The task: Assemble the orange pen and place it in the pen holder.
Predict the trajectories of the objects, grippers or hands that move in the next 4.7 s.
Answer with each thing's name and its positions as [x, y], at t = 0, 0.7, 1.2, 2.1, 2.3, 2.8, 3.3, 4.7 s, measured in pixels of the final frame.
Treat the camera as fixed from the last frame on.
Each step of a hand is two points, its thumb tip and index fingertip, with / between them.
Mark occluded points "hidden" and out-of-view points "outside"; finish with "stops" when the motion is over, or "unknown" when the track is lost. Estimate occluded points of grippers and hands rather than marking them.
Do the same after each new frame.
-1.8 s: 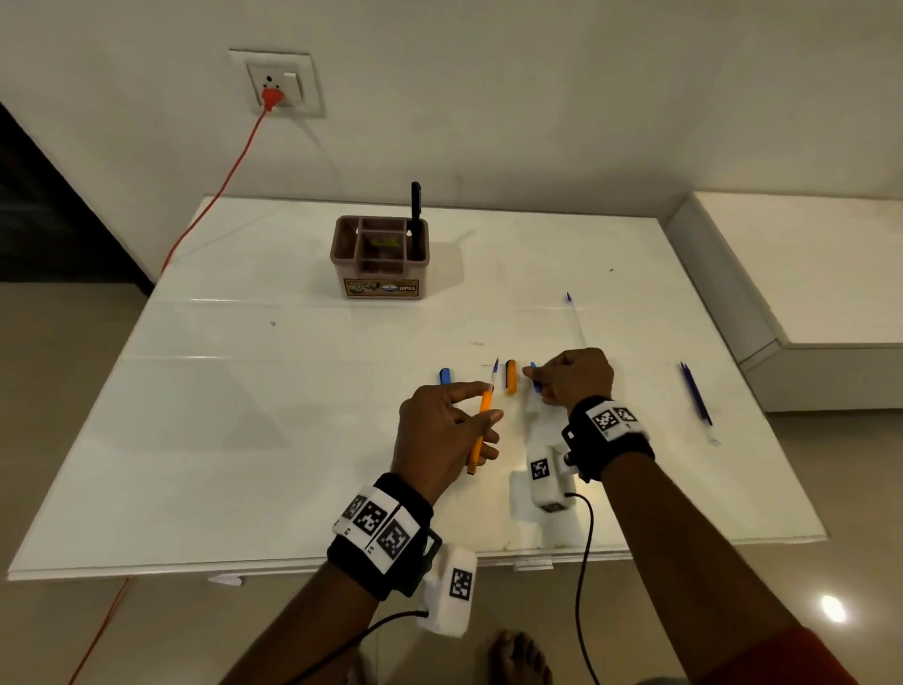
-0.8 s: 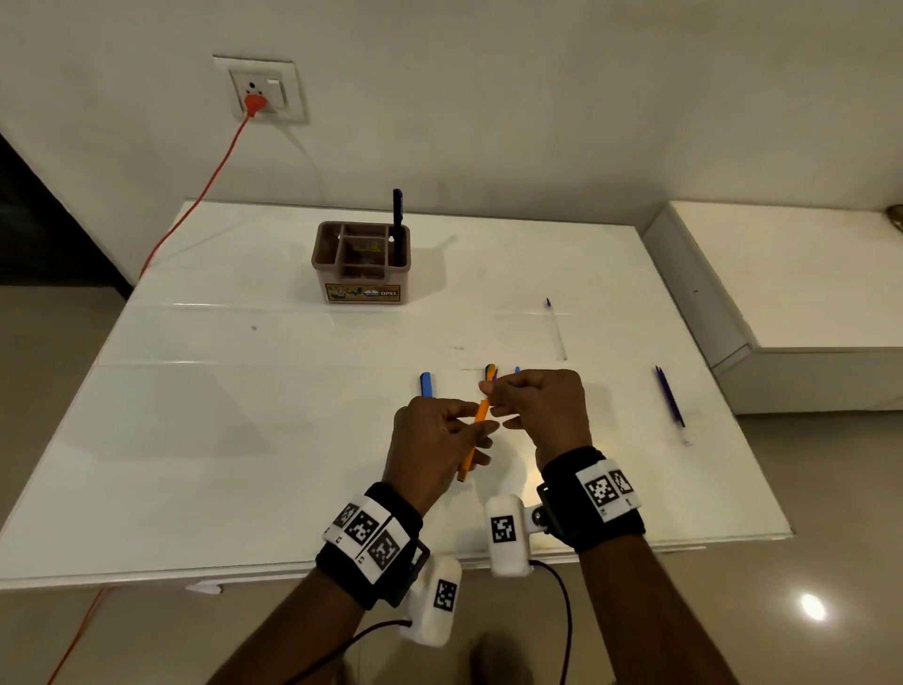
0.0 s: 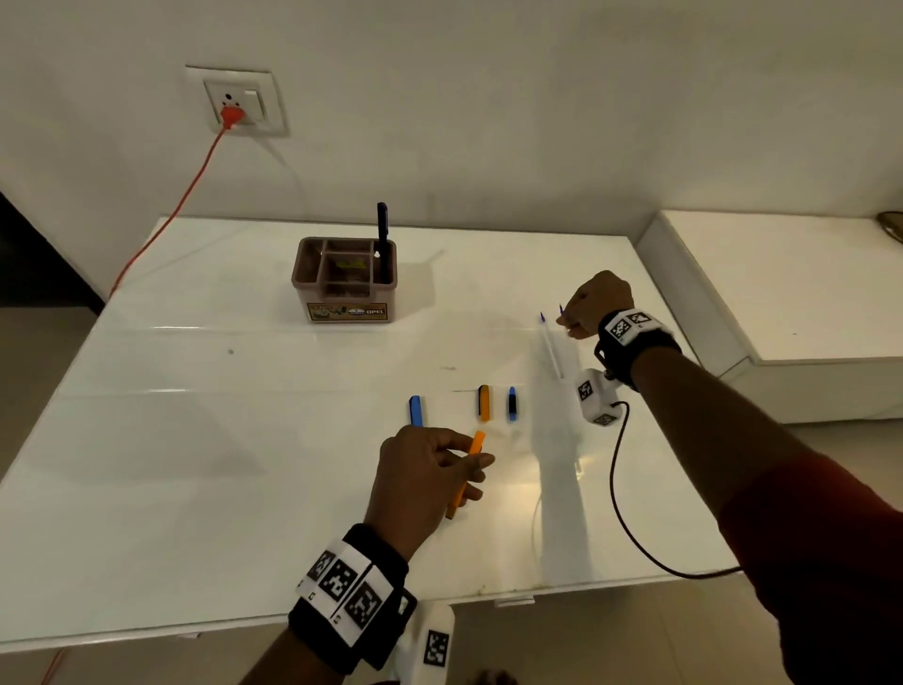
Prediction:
orange pen barrel: [468, 469] [460, 474] [480, 472] [516, 480] [519, 474] [470, 441] [455, 437] [455, 436]
blue ink refill: hidden hidden hidden [669, 408] [665, 383] [541, 371] [519, 370] [477, 391]
left hand: [491, 453]/[481, 450] [482, 451]/[475, 445] [502, 450]/[494, 444] [539, 462]/[532, 452] [540, 459]/[535, 448] [476, 439]/[481, 428] [468, 435]/[467, 420] [468, 430]/[468, 414]
right hand: [555, 326]/[569, 317] [544, 323]/[567, 322] [626, 345]/[630, 351] [668, 413]/[691, 420] [665, 389]/[669, 392] [539, 375]/[540, 379] [519, 374]/[519, 378] [520, 393]/[514, 393]

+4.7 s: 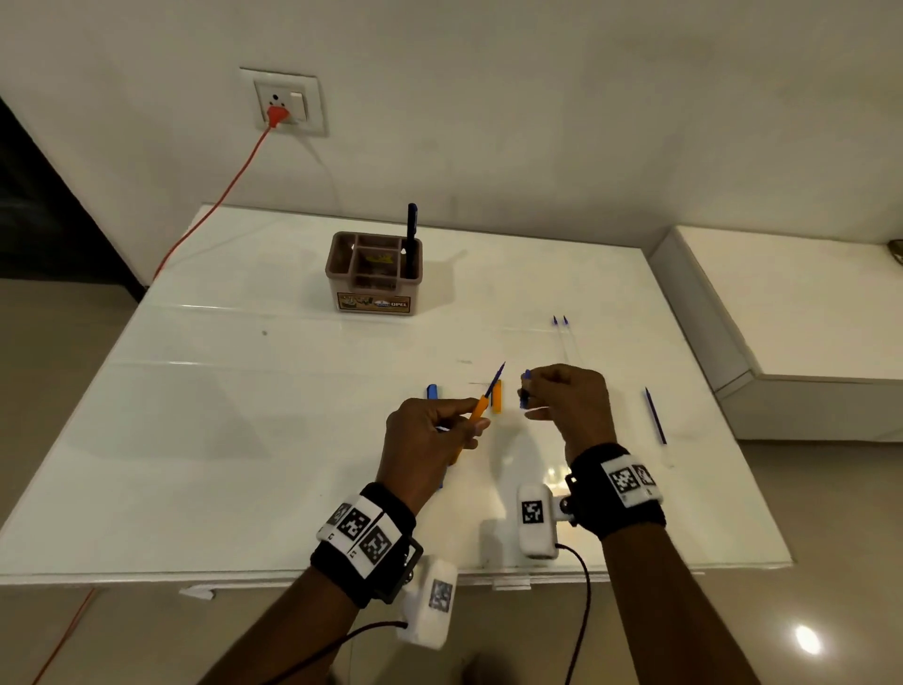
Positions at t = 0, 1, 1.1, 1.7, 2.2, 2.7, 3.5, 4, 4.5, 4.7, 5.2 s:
orange pen barrel: [471, 422] [483, 435] [482, 432] [480, 435] [479, 431] [484, 433] [478, 439] [482, 438] [483, 443] [473, 435] [474, 432]
blue and black pen grip section: [523, 391] [530, 380] [535, 376] [521, 384] [503, 399] [506, 408] [500, 401] [503, 398] [503, 394] [490, 388] [489, 387]
blue ink refill: [494, 383] [507, 406] [507, 404] [501, 409] hidden hidden hidden hidden hidden hidden hidden
left hand: [483, 417]/[484, 403] [491, 438]/[487, 420] [490, 436]/[487, 420] [488, 439]/[483, 423] [484, 433]/[483, 419] [491, 433]/[491, 419] [492, 427]/[493, 414] [494, 425]/[494, 415] [495, 426]/[498, 415] [484, 417]/[490, 409] [482, 415]/[492, 410]
right hand: [532, 388]/[526, 388] [542, 375]/[544, 373] [548, 371]/[549, 370] [530, 378]/[532, 373] [510, 395]/[508, 386] [501, 376]/[528, 418] [503, 371]/[496, 385] [503, 365]/[507, 387] [487, 375]/[505, 389] [503, 370]/[484, 374] [503, 368]/[485, 369]

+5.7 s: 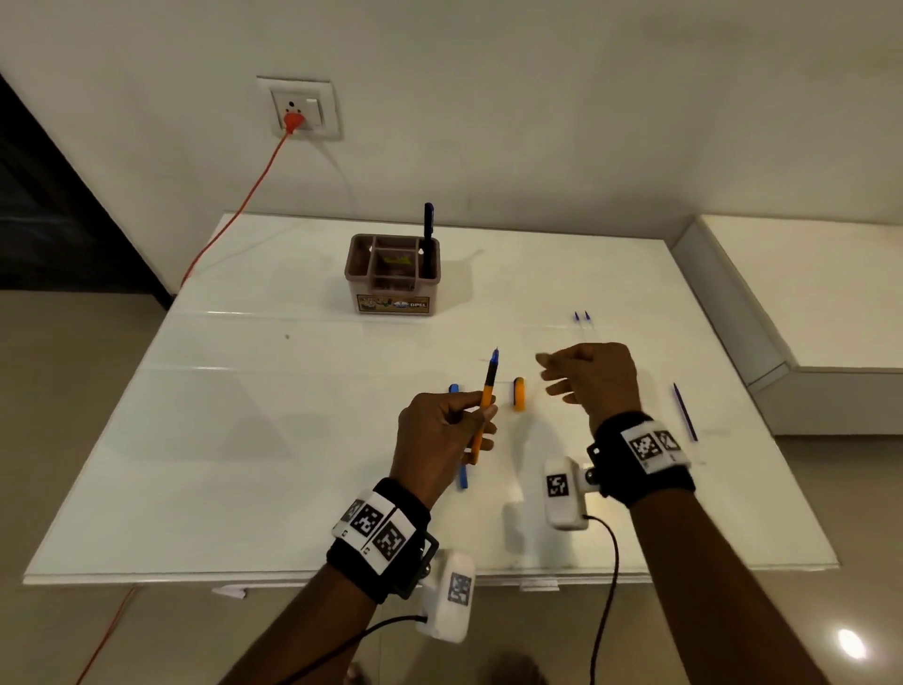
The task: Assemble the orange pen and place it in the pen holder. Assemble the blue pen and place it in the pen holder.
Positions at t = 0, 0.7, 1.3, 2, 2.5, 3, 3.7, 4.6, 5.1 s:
orange pen barrel: [481, 425] [474, 427] [487, 437] [484, 427] [476, 411] [448, 260] [427, 246] stops
orange pen cap: [518, 394] [539, 360] [529, 359] [504, 377] [493, 362] [469, 213] [434, 218] stops
blue and black pen grip section: [492, 369] [494, 380] [508, 394] [495, 400] hidden hidden hidden hidden hidden
blue pen cap: [454, 390] [454, 390] [454, 390] [454, 390] [454, 390] [454, 390] [454, 390] [454, 390] [446, 409]
left hand: [490, 406]/[495, 399] [486, 411]/[489, 405] [497, 421]/[495, 415] [492, 410]/[497, 405] [483, 400]/[485, 393] [449, 286]/[440, 282] [422, 264]/[417, 272] [453, 422]/[439, 400] [458, 452]/[444, 457]
right hand: [538, 356]/[547, 368] [545, 364]/[553, 344] [530, 363]/[536, 338] [510, 370]/[510, 353] [488, 371]/[495, 341] [460, 220]/[471, 196] [432, 231]/[434, 220] [466, 393]/[485, 390] [450, 438]/[465, 438]

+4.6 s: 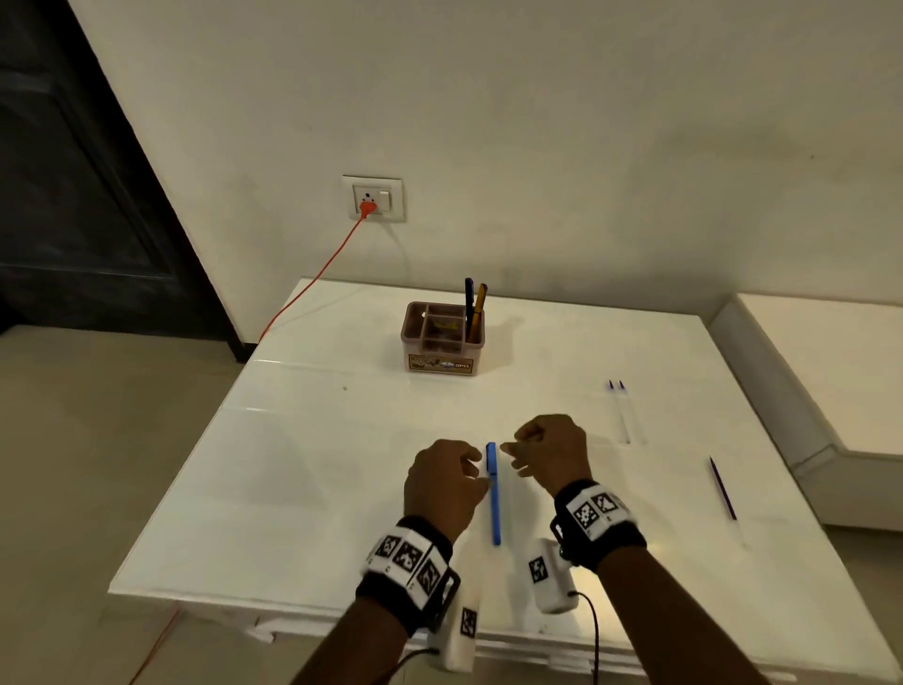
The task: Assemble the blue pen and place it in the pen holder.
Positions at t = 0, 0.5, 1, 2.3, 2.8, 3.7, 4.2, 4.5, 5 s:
blue pen barrel: [495, 506] [493, 518] [514, 535] [501, 512] [521, 521] [527, 518] [525, 515] [521, 512] [519, 510]
blue pen cap: [491, 458] [485, 466] [525, 479] [537, 456] [553, 460] stops
blue and black pen grip section: hidden hidden hidden [510, 462] [533, 475] [540, 467] [541, 465] [537, 463] [534, 460]
left hand: [491, 479]/[479, 457] [495, 509]/[482, 513] [519, 548]/[518, 543] [501, 521]/[510, 523] [529, 528]/[531, 530] [531, 519]/[536, 521] [529, 517]/[533, 519] [527, 514]/[530, 515] [524, 511]/[528, 511]
right hand: [505, 452]/[522, 450] [488, 495]/[501, 496] [513, 511]/[525, 510] [518, 457]/[546, 472] [531, 468]/[530, 471] [540, 445]/[531, 449] [542, 444]/[533, 447] [530, 440]/[535, 453] [529, 438]/[534, 451]

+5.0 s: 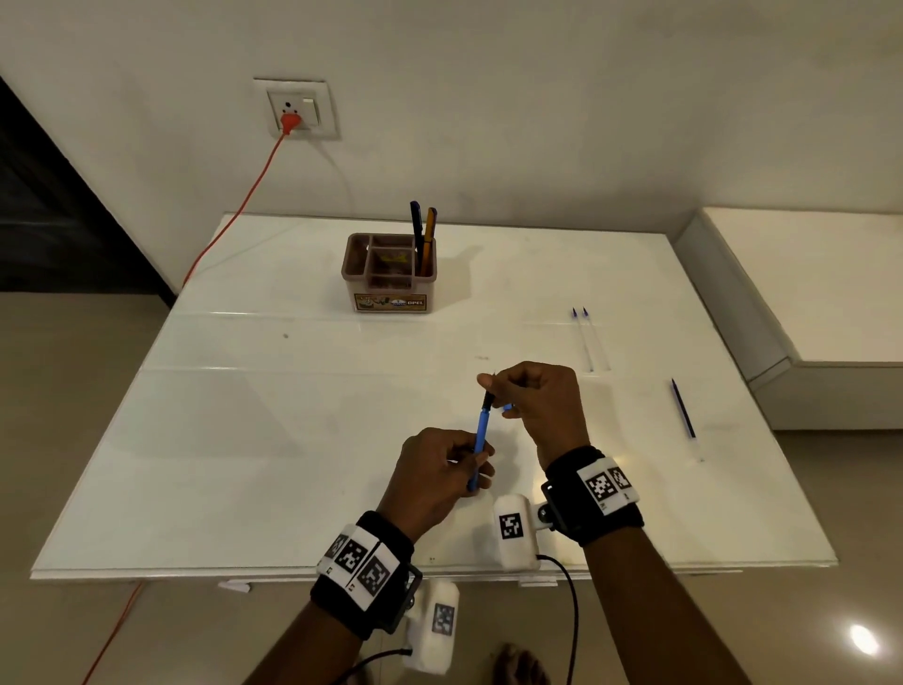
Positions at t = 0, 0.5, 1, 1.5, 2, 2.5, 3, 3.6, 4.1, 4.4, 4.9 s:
blue pen barrel: [478, 449] [476, 446] [489, 456] [485, 467] [460, 483] [457, 477] [457, 474] [508, 492] [502, 477] [499, 450] [506, 449]
blue and black pen grip section: [488, 398] [490, 391] [521, 374] [530, 372] [495, 389] [533, 391] [516, 393] stops
thin gray refill: hidden [484, 405] [510, 398] [515, 402] [486, 415] [476, 392] [472, 391] [511, 413] [587, 343] [599, 338] [592, 339]
left hand: [483, 450]/[487, 450] [481, 447]/[486, 447] [497, 460]/[499, 410] [494, 467]/[500, 421] [479, 426]/[488, 442] [468, 422]/[475, 431] [463, 421]/[472, 427] [511, 448]/[510, 432] [519, 462]/[510, 452] [509, 426]/[507, 421] [514, 426]/[510, 412]
right hand: [485, 375]/[491, 388] [492, 364]/[494, 376] [525, 351]/[521, 354] [532, 345]/[531, 351] [497, 363]/[497, 373] [514, 372]/[537, 382] [529, 372]/[544, 386] [510, 415]/[511, 413] [596, 338]/[595, 341] [588, 329]/[610, 329] [620, 346]/[632, 353]

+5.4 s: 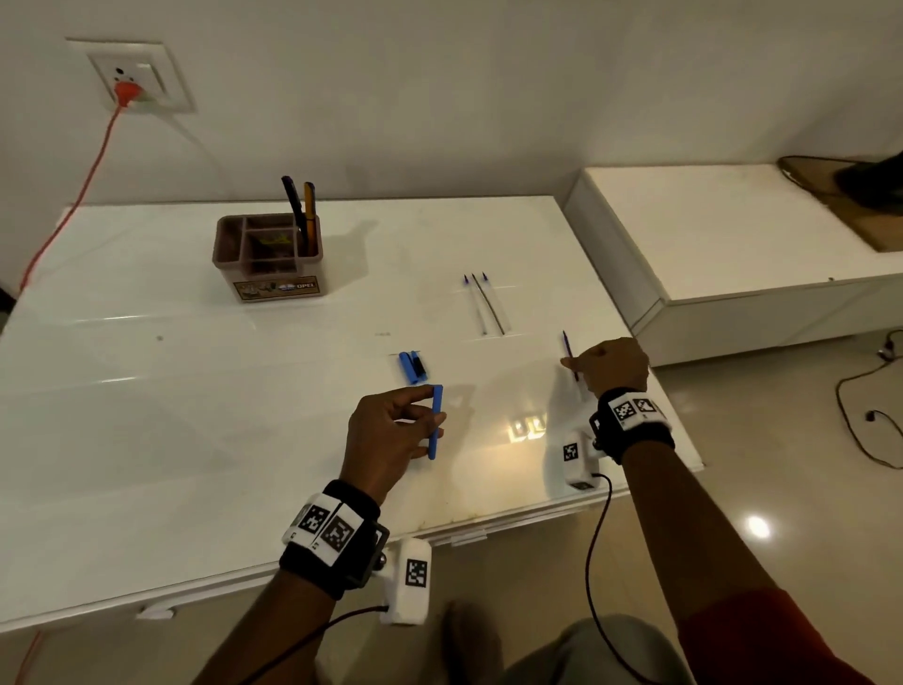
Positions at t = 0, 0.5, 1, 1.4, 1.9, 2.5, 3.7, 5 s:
blue ink refill: [570, 356] [559, 356] [445, 341] [407, 345] [370, 350] [365, 352] [389, 357] hidden
blue pen barrel: [435, 421] [434, 424] [392, 414] [382, 408] [369, 395] [364, 393] [382, 395] [385, 397]
blue and black pen grip section: [419, 366] [419, 366] [419, 366] [419, 366] [419, 366] [424, 363] [413, 326] [400, 371]
left hand: [442, 414]/[436, 388] [441, 416]/[437, 401] [400, 410]/[398, 395] [389, 403]/[386, 387] [374, 393]/[369, 377] [369, 394]/[365, 377] [386, 395]/[384, 380] [389, 398]/[388, 384]
right hand: [562, 363]/[578, 372] [550, 375]/[570, 372] [452, 341]/[448, 343] [415, 347]/[416, 352] [435, 343]/[429, 349] [424, 366]/[435, 354] [419, 328]/[420, 318] [377, 344]/[416, 367]

